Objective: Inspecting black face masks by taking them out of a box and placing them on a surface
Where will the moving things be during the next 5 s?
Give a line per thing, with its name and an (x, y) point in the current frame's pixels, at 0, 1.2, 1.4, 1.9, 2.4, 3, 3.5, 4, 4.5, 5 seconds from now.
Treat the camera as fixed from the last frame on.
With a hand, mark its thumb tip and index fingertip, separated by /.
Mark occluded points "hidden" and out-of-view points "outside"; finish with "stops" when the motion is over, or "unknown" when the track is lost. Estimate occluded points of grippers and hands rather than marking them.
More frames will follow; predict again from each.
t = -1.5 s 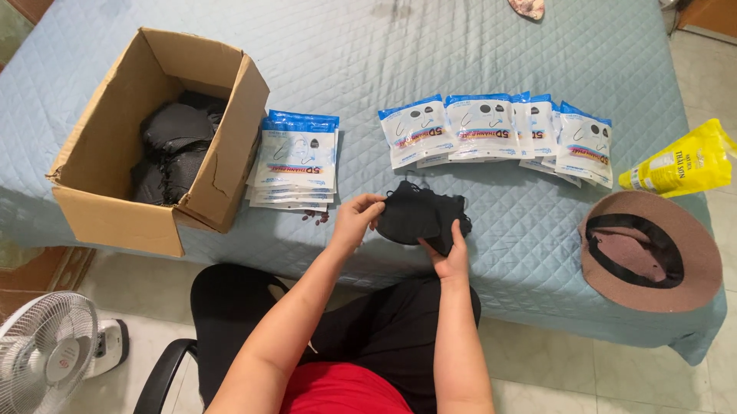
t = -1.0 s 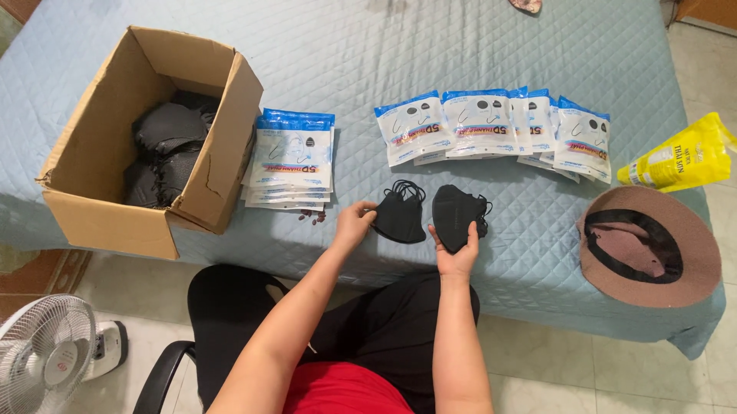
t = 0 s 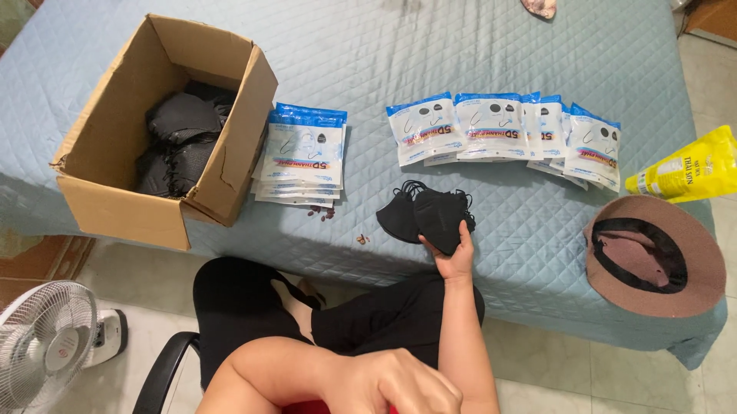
stack of black face masks: (441, 220) (438, 220) (436, 220) (428, 226) (431, 227) (466, 217) (449, 221) (428, 222) (431, 220) (423, 224)
black face mask: hidden hidden hidden hidden (424, 222) (408, 213) (405, 214) (390, 217) stops
left hand: outside/(389, 412) (359, 234)/(356, 234) (358, 235)/(359, 227) (399, 218)/(397, 200) (401, 221)/(399, 218) (384, 212)/(385, 206) (387, 216)/(382, 203) (390, 240)/(388, 198) (387, 239)/(384, 200) (400, 220)/(395, 200)
right hand: (463, 221)/(445, 212) (454, 221)/(444, 219) (451, 221)/(442, 220) (431, 228)/(428, 221) (438, 221)/(431, 215) (475, 215)/(466, 217) (458, 219)/(451, 222) (438, 221)/(433, 219) (447, 219)/(437, 218) (433, 224)/(425, 220)

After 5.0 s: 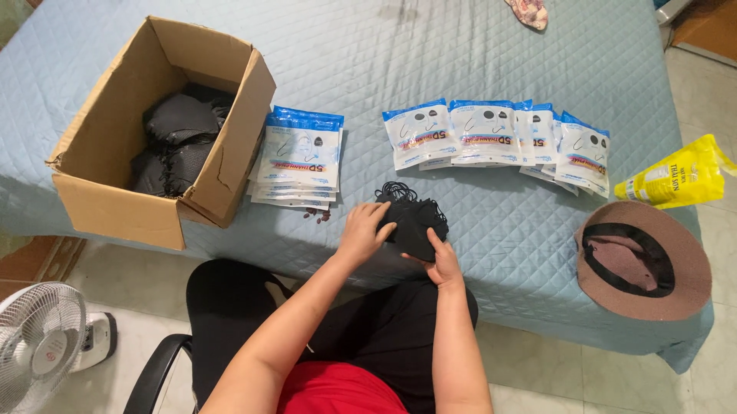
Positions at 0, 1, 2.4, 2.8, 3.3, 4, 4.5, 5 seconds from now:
stack of black face masks: (418, 228) (446, 221) (436, 220) (429, 223) (424, 226) (423, 228) (422, 228) (449, 219)
black face mask: (412, 225) (402, 196) (379, 212) stops
black face mask: hidden hidden hidden hidden hidden (410, 224) (410, 223) (395, 186)
left hand: (395, 224)/(390, 204) (374, 204)/(373, 200) (367, 215)/(370, 207) (369, 213)/(368, 203) (398, 221)/(393, 200) (391, 221)/(391, 219) (386, 217)/(390, 209) (367, 197)/(367, 189)
right hand: (428, 228)/(420, 224) (453, 220)/(445, 217) (444, 220)/(438, 219) (438, 223)/(431, 222) (429, 227)/(423, 227) (429, 226)/(423, 221) (431, 226)/(427, 219) (460, 220)/(455, 220)

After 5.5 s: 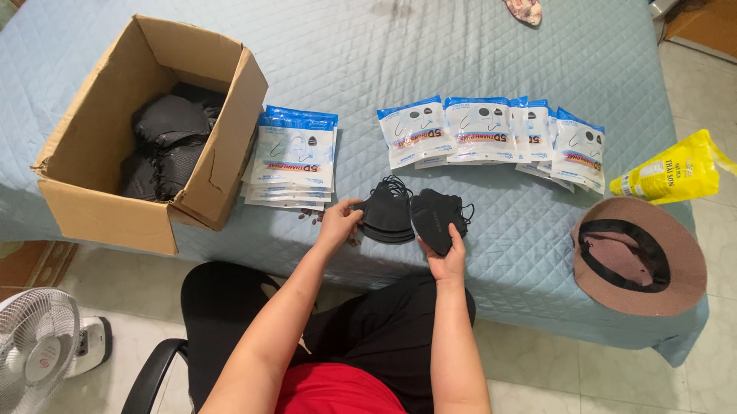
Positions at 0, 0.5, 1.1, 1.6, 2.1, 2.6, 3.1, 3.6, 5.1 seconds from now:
stack of black face masks: (436, 220) (427, 223) (422, 223) (418, 227) (418, 228) (440, 218) (437, 219) (434, 221) (428, 229)
black face mask: hidden hidden hidden (410, 223) (408, 225) (390, 195) (385, 210) (385, 212) hidden
left hand: (362, 214)/(363, 204) (370, 214)/(371, 204) (388, 221)/(383, 205) (392, 224)/(386, 216) (385, 221)/(385, 216) (363, 198)/(363, 195) (361, 211)/(362, 206) (366, 213)/(365, 205) (374, 211)/(374, 202)
right hand: (450, 220)/(444, 222) (433, 222)/(427, 224) (427, 224)/(422, 223) (422, 226)/(420, 219) (428, 224)/(421, 220) (449, 218)/(442, 219) (439, 224)/(442, 220) (454, 217)/(438, 220) (429, 224)/(424, 220)

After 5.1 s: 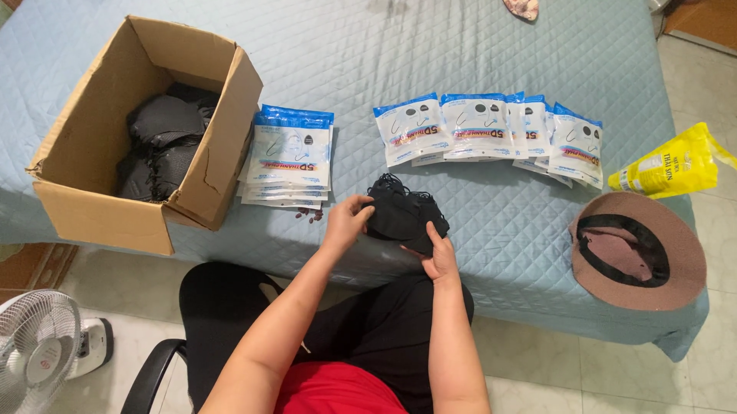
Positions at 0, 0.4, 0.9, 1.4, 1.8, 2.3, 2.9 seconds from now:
stack of black face masks: (426, 227) (442, 215) (429, 218) stops
black face mask: (395, 214) (386, 198) (382, 212) stops
left hand: (372, 209)/(371, 200) (362, 198)/(362, 190) (364, 210)/(360, 201) (315, 230)/(313, 220) (316, 222)/(314, 219) (348, 225)/(344, 223) outside
right hand: (427, 222)/(422, 217) (455, 216)/(447, 217) (439, 218)/(432, 219) stops

